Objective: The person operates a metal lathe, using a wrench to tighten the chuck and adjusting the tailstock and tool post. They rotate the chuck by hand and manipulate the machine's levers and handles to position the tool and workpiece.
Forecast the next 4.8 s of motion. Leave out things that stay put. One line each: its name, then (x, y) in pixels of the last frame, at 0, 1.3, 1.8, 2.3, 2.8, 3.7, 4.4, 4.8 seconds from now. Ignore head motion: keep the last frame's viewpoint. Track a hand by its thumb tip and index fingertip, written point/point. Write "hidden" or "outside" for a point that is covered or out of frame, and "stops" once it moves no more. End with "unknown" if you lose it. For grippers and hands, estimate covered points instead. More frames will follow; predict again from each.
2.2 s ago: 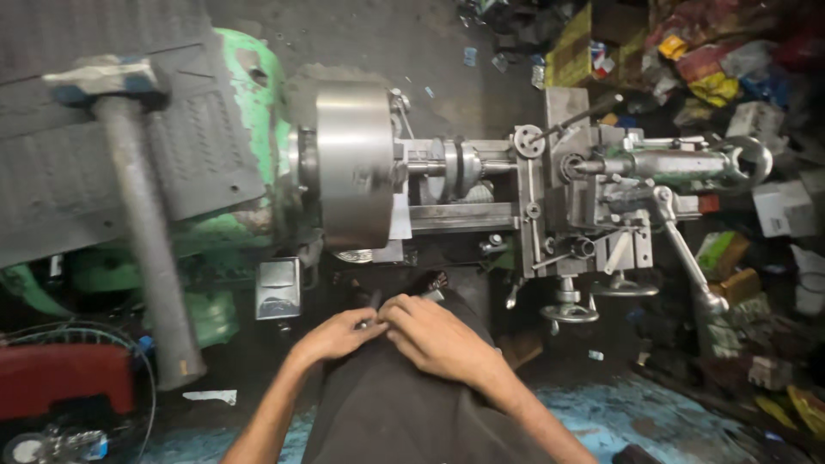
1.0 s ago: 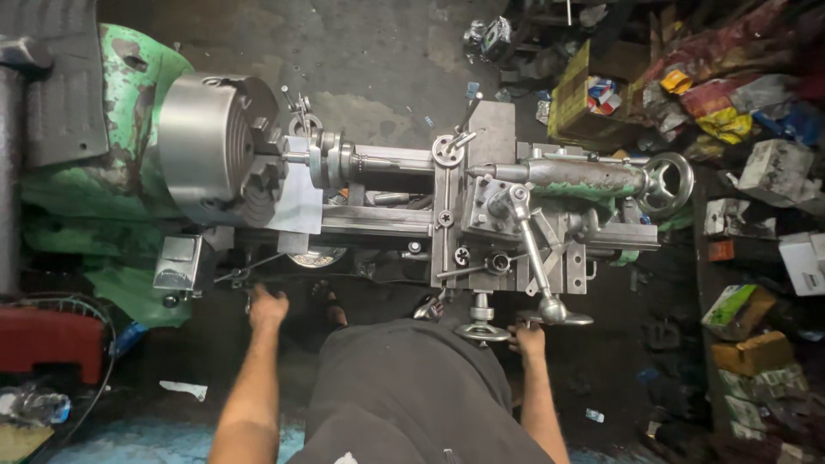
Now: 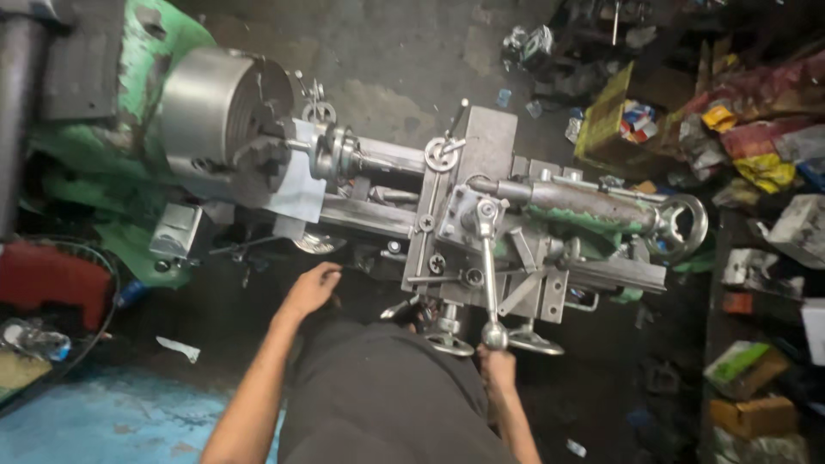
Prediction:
round steel lathe chuck: (226, 126) (226, 126) (226, 126) (226, 126) (211, 121) (197, 114) stops
green tailstock with handwheel: (593, 210) (593, 210) (593, 210) (593, 210) (593, 210) (562, 220) (506, 198) (494, 192)
tailstock clamp lever: hidden hidden hidden hidden (596, 187) (596, 187) (552, 175) (509, 134)
lathe carriage with tool post: (470, 217) (429, 210) (410, 207) (392, 204) (377, 202) stops
carriage handwheel: (531, 342) (492, 334) (481, 329) (469, 328) (460, 328) stops
left hand: (342, 270)/(342, 262) (393, 173)/(390, 149) (318, 205)/(326, 195) (152, 96)/(151, 88) (175, 98)/(176, 85) (172, 102)/(154, 80) (173, 104)/(160, 89) (171, 110)/(156, 90)
right hand: (495, 339)/(485, 344) (476, 336)/(476, 336) (444, 334)/(447, 334) (435, 326)/(441, 324) (536, 288)/(537, 293) (651, 158)/(624, 164) (570, 150)/(562, 153) (539, 106)/(537, 104)

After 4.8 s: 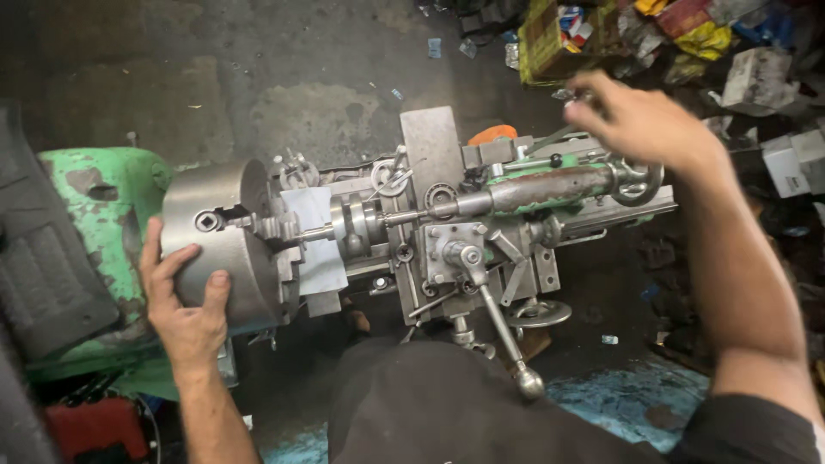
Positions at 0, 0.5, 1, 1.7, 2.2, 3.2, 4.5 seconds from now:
tailstock clamp lever: (557, 135) (536, 132) stops
white paper sheet: (316, 245) (316, 245) (316, 245) (316, 245) (316, 245) (316, 245) (329, 230)
left hand: (228, 269)/(197, 254) (220, 267)/(193, 250) (217, 269)/(189, 253) (213, 268)/(189, 257) (210, 269)/(178, 260) (327, 287)/(351, 276) (351, 285)/(310, 257)
right hand: (598, 107)/(579, 97) outside (780, 96)/(736, 119) (651, 155)/(657, 143) (639, 140)/(640, 149) (552, 166)/(542, 162) (553, 163)/(546, 156)

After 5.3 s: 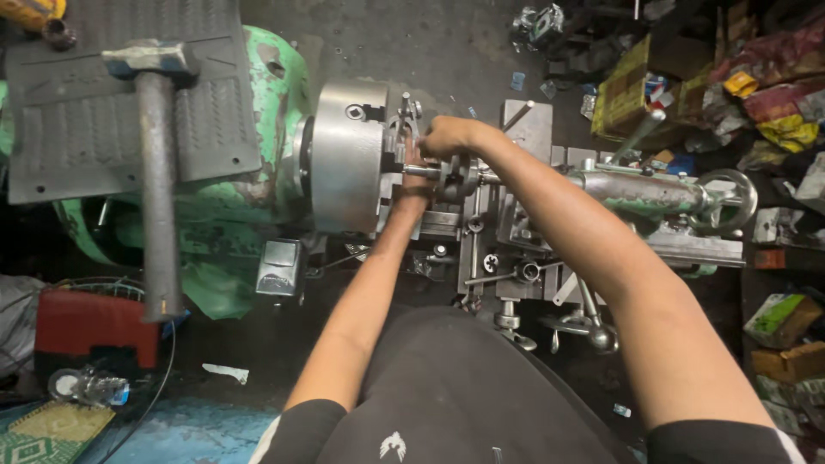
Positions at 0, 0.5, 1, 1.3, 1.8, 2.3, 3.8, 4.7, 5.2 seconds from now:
white paper sheet: hidden hidden hidden hidden (411, 165) (415, 164) (401, 206) stops
left hand: (425, 132)/(421, 113) (448, 147)/(420, 115) (446, 140)/(441, 118) (443, 159)/(443, 143) (432, 192)/(433, 166) (426, 197)/(418, 177) (390, 240)/(389, 229) stops
right hand: (418, 145)/(427, 156) (408, 155)/(419, 161) (412, 159)/(418, 164) (412, 159)/(414, 165) (410, 106)/(414, 117) (405, 98)/(409, 134) (655, 170)/(650, 159) (601, 170)/(597, 170) (604, 172)/(597, 171)

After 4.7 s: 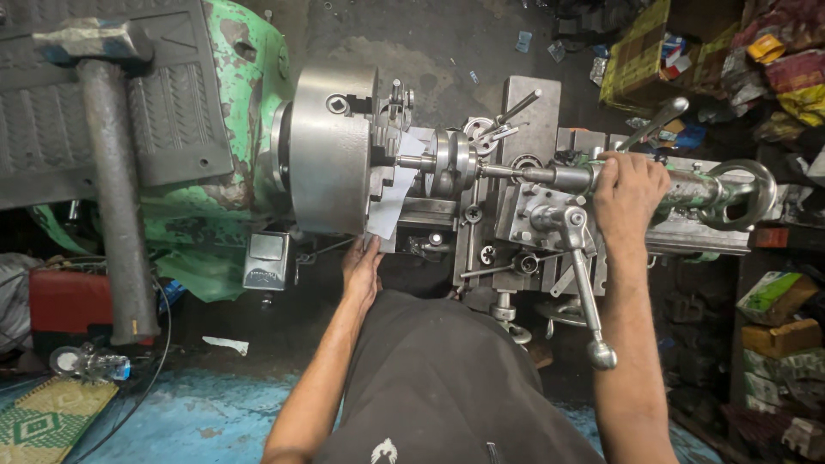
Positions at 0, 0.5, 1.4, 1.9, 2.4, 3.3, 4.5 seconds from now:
left hand: (378, 230)/(377, 216) (378, 234)/(377, 221) (377, 233)/(375, 219) (377, 234)/(378, 222) (379, 232)/(378, 218) (295, 268)/(269, 255) (289, 268)/(248, 249)
right hand: (610, 162)/(605, 160) (613, 164)/(605, 162) (611, 164)/(603, 161) (610, 162)/(603, 162) (610, 161)/(603, 161) (608, 156)/(611, 156) (614, 150)/(618, 148)

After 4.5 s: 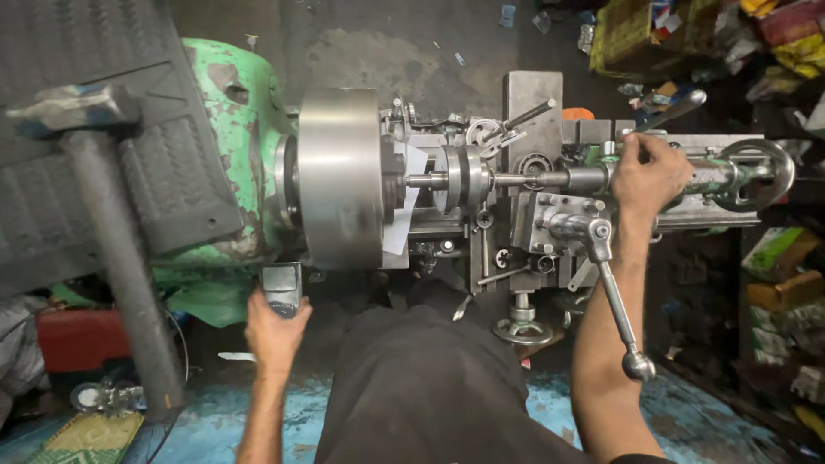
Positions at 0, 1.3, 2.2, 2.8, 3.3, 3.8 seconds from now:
T-handle chuck wrench: hidden (373, 304) (439, 290) (439, 291) (441, 288) hidden
left hand: (307, 297)/(263, 282) (366, 317)/(370, 300) (394, 320)/(406, 298) (394, 317)/(406, 299) (399, 312)/(412, 296) (411, 313)/(419, 299)
right hand: (627, 141)/(630, 138) (543, 365)/(523, 344) (411, 310)/(396, 290) (408, 312)/(399, 297) (410, 309)/(403, 289) (416, 311)/(405, 291)

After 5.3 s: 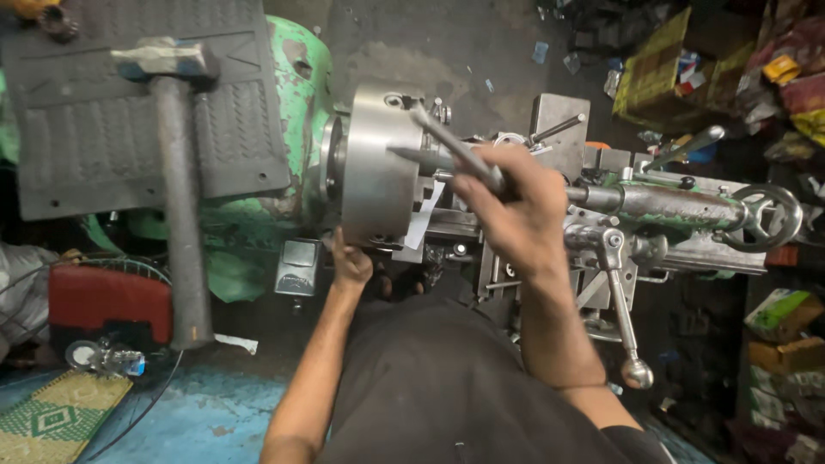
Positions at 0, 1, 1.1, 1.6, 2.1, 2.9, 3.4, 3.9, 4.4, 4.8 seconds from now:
T-handle chuck wrench: (454, 148) (411, 77) (413, 77) (403, 88) (390, 69) (381, 100) (383, 115) (361, 307) (390, 304) (361, 313)
round steel lathe chuck: (384, 165) (384, 197) (384, 197) (384, 197) (384, 197) (384, 197) (384, 197) (384, 197) (380, 161) (387, 182)
left hand: (352, 239)/(357, 210) (429, 83)/(389, 58) (429, 82)/(391, 54) (428, 93)/(387, 69) (373, 116)/(355, 31) (414, 106)/(377, 99) (384, 143)/(371, 140) (344, 321)/(361, 306) (392, 310)/(385, 300) (360, 288)/(336, 304)
right hand: (457, 177)/(468, 156) (429, 91)/(455, 77) (431, 97)/(455, 83) (482, 263)/(500, 163) (475, 19)/outside (574, 314)/(584, 277) (588, 301)/(634, 266) (576, 295)/(608, 273) (581, 290)/(610, 268) (576, 291)/(608, 276)

